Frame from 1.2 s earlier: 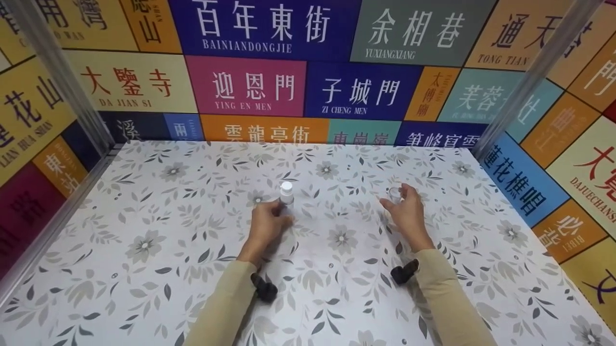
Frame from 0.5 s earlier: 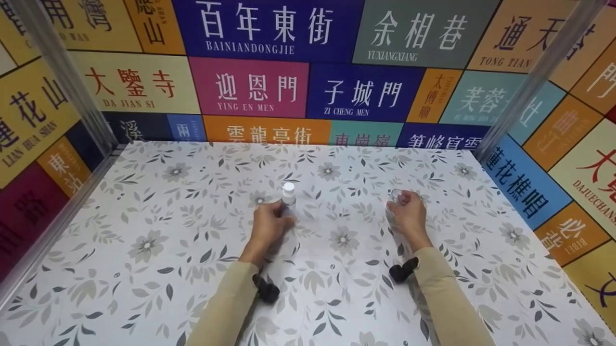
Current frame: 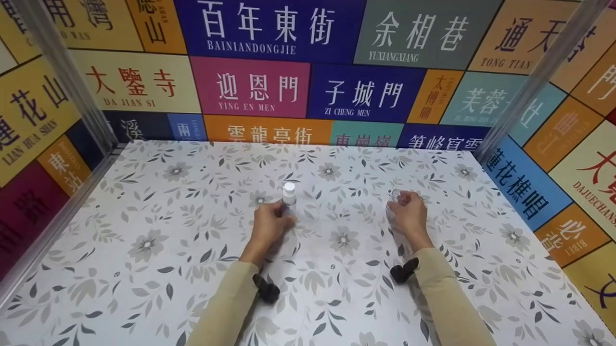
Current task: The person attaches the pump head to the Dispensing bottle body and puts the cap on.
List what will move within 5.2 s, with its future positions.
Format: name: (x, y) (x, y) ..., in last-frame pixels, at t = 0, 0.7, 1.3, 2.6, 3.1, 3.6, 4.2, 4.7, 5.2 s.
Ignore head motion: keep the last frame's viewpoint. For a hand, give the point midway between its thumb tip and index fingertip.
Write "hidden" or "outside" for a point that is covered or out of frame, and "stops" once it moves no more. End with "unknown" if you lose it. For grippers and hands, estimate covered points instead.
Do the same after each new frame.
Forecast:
clear plastic cap: (397, 194) (397, 190) (396, 181) (359, 167) (346, 171) (336, 176) (318, 181) (307, 179) (297, 173)
right hand: (401, 193) (403, 186) (400, 176) (366, 164) (348, 168) (341, 172) (322, 176) (315, 174) (307, 167)

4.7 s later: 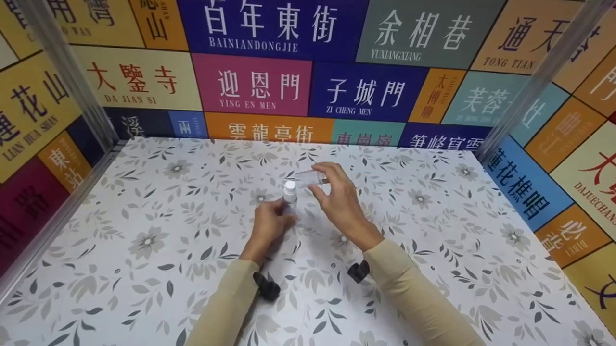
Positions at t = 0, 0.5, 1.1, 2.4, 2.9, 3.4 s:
clear plastic cap: (308, 178) (299, 172) (294, 176) (290, 188) stops
right hand: (317, 172) (309, 166) (299, 169) (292, 183) stops

